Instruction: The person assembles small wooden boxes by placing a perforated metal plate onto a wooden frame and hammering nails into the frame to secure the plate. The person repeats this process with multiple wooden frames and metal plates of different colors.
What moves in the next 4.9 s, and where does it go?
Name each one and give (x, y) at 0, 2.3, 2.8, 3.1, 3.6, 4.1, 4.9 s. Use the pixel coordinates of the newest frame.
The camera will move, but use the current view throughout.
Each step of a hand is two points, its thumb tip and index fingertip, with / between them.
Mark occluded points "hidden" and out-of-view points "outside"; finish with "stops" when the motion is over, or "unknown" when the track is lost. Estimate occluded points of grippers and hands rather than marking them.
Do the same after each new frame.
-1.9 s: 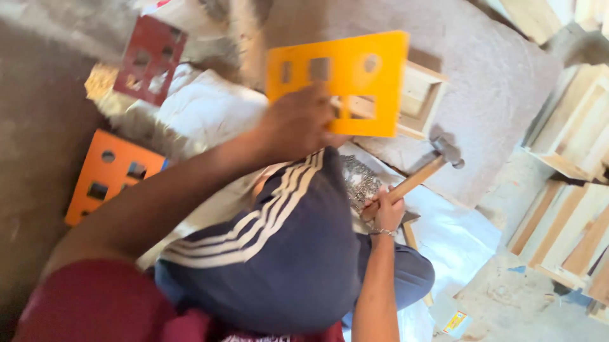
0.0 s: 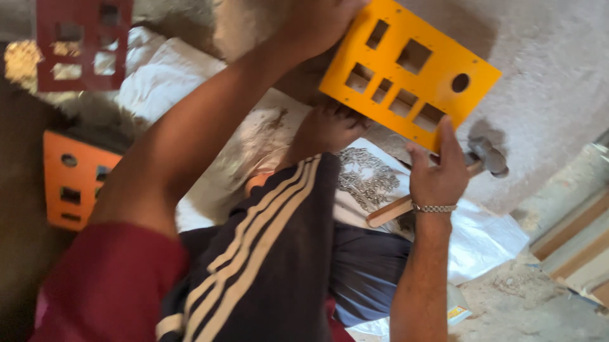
ball-peen hammer with wooden handle: (445, 183) (445, 183) (447, 184) (452, 181) (450, 178) (448, 180) (456, 174)
right hand: (413, 145)/(448, 122) (423, 163)/(465, 149) (401, 199)/(408, 187) (403, 199)/(408, 186) (402, 193)/(405, 182) (403, 193)/(406, 182) (416, 191)/(435, 185)

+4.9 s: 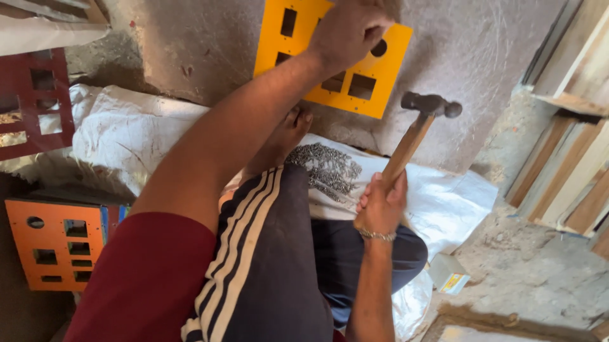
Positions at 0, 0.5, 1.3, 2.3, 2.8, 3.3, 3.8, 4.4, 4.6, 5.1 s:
ball-peen hammer with wooden handle: (407, 147) (408, 94) (401, 84) (455, 82) (409, 159) (407, 157) (409, 157) (410, 157) (410, 159) (380, 124)
left hand: (383, 24)/(384, 25) (382, 20)/outside (380, 21)/(375, 5) (368, 16)/outside (379, 39)/(380, 27) (311, 180)/(311, 176) (346, 130)/(345, 127) (311, 9)/outside outside outside
right hand: (378, 172)/(396, 161) (380, 136)/(415, 108) (381, 128)/(413, 98) (397, 125)/(434, 110) (379, 185)/(414, 168) (385, 180)/(409, 163) (387, 179)/(412, 162) (387, 177)/(412, 160) (383, 180)/(415, 164) (352, 169)/(387, 143)

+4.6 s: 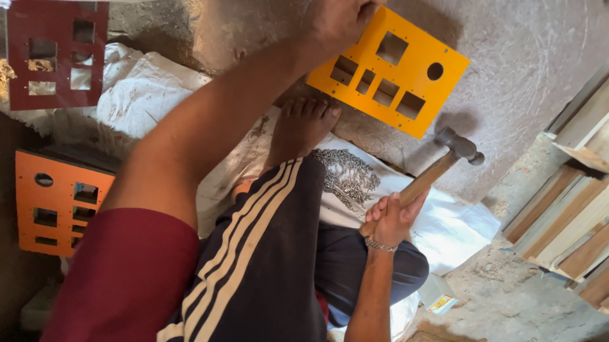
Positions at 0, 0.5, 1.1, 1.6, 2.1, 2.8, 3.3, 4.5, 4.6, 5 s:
yellow perforated plate: (387, 69) (387, 69) (387, 69) (387, 69) (387, 69) (387, 69) (387, 69) (377, 45) (375, 52) (392, 57)
small wooden box frame: hidden hidden hidden hidden hidden hidden hidden (369, 58) (368, 62) (385, 69)
ball-peen hammer with wooden handle: (426, 181) (410, 142) (400, 69) (405, 66) (403, 64) (433, 73) (404, 65) (441, 114) (455, 119) (412, 181)
left hand: (374, 3)/(372, 8) (374, 7)/(379, 4) (374, 5)/outside (373, 6)/outside (374, 7)/outside (360, 9)/outside (356, 14)/outside (352, 98)/(342, 95) (369, 70)/(361, 66) (419, 39)/(419, 26)
right hand: (396, 196)/(429, 186) (372, 180)/(412, 162) (376, 120)/(407, 89) (380, 117)/(409, 82) (379, 117)/(409, 79) (397, 125)/(434, 98) (373, 114)/(407, 80) (408, 144)/(453, 121) (413, 147)/(462, 129) (382, 201)/(418, 188)

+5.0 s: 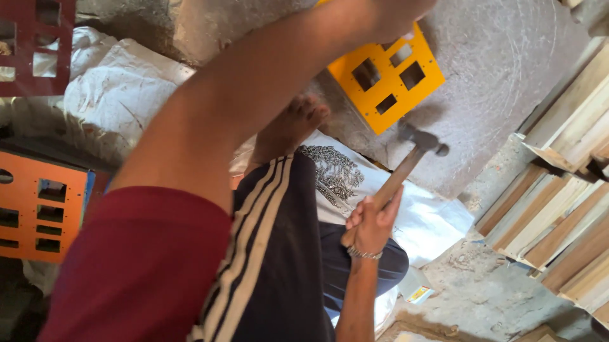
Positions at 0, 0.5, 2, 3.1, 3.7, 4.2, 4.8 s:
yellow perforated plate: (381, 57) (369, 85) (378, 86) (363, 59) stops
small wooden box frame: (373, 68) (367, 94) (388, 72) hidden hidden hidden hidden
ball-peen hammer with wooden handle: (398, 179) (390, 188) (399, 193) (398, 171) (391, 182) stops
left hand: (408, 41)/(407, 27) (380, 51)/(390, 33) (396, 83)/(400, 44) (317, 187)/(316, 184) (384, 116)/(382, 112) unknown
right hand: (369, 199)/(403, 186) (367, 204)/(393, 192) (366, 213)/(402, 203) (365, 191)/(396, 183) (364, 198)/(372, 193) (366, 195)/(373, 189) (371, 198)/(391, 181)

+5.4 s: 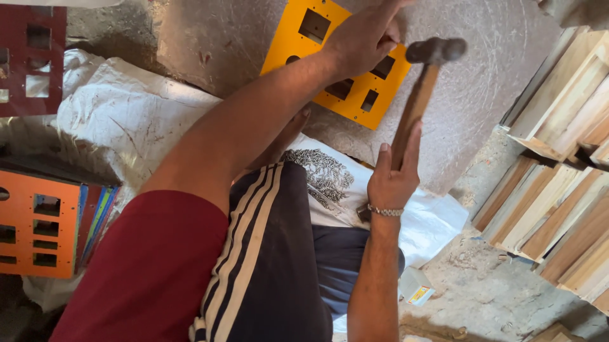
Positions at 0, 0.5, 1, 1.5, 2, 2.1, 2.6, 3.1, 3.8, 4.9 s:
ball-peen hammer with wooden handle: (413, 112) (418, 102) (492, 121) (445, 96) (395, 177) (385, 188) (387, 185) (388, 185) (390, 179) (360, 60)
left hand: (394, 39)/outside (395, 40)/(401, 5) (388, 33)/(396, 8) (382, 31)/(388, 2) (397, 54)/(408, 20) (381, 117)/(393, 101) (314, 182)/(313, 180) (361, 74)/(356, 77) outside (335, 0)/outside
right hand: (387, 147)/(421, 122) (389, 140)/(423, 114) (434, 159)/(485, 146) (392, 136)/(426, 118) (370, 193)/(401, 179) (368, 202)/(390, 186) (370, 200)/(373, 182) (376, 199)/(377, 180) (377, 192)/(379, 178) (344, 112)/(367, 78)

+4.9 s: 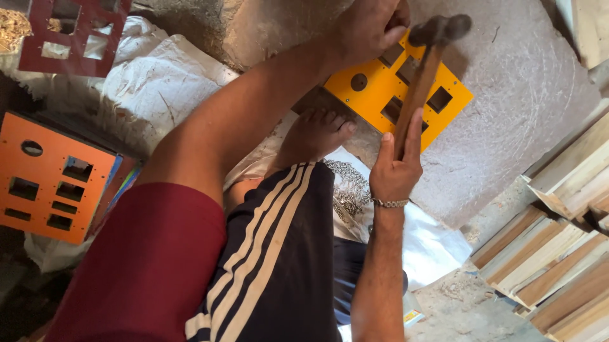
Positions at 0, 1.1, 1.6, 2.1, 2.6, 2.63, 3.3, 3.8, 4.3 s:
yellow perforated plate: (398, 87) (398, 87) (398, 87) (430, 92) (489, 131) (518, 143) hidden hidden hidden
ball-peen hammer with wooden handle: (419, 90) (422, 83) (432, 129) (420, 187) (419, 169) (415, 171) (414, 178) (407, 195) (429, 209)
small wooden box frame: (574, 176) (574, 176) (574, 176) (574, 176) (574, 176) (574, 176) (574, 176) (574, 176) outside
left hand: (404, 27)/(401, 18) (393, 32)/(397, 19) (393, 21)/outside (364, 64)/(380, 84) (409, 111)/(423, 123) (423, 120)/(439, 132) unknown
right hand: (389, 136)/(421, 109) (393, 123)/(428, 100) (396, 161)/(434, 144) (391, 202)/(421, 197) (395, 178)/(422, 174) (394, 178)/(422, 174) (393, 182)/(419, 180) (399, 199)/(422, 189) (427, 213)/(443, 193)

